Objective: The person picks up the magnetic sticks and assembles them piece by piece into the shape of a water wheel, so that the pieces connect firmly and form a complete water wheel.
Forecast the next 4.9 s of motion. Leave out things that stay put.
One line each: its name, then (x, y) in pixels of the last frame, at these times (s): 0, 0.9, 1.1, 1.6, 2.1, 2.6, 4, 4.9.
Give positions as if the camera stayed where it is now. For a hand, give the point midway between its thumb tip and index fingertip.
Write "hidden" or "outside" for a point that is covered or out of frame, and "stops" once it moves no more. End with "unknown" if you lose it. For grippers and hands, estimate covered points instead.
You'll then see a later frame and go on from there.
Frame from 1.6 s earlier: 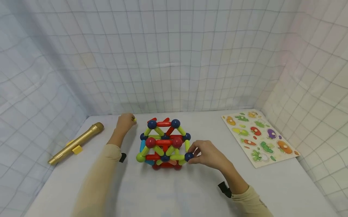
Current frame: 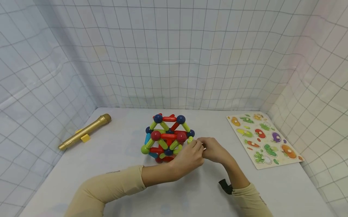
short lime-green magnetic stick: (190, 140) (190, 139) (189, 141) (188, 146) (186, 146) (193, 150) stops
short red magnetic stick: (158, 115) (158, 115) (158, 115) (158, 115) (158, 115) (158, 115) (155, 126) (164, 133)
left hand: (191, 151) (189, 149) (186, 147) (180, 140) (180, 141) (141, 111) (147, 123) (159, 130)
right hand: (190, 151) (188, 151) (185, 152) (183, 151) (183, 152) (188, 151) (192, 157) (192, 157)

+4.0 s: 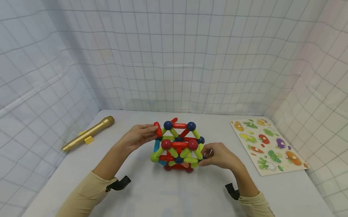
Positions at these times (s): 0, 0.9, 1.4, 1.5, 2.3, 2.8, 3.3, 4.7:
short red magnetic stick: (158, 129) (167, 136) (166, 135) (166, 135) (166, 135) (166, 135) (166, 135) hidden
short red magnetic stick: (173, 121) (173, 121) (173, 121) (173, 121) (171, 124) (150, 132) (142, 146) hidden
left hand: (151, 126) (162, 133) (157, 119) (161, 120) (162, 123) (149, 131) (140, 131) unknown

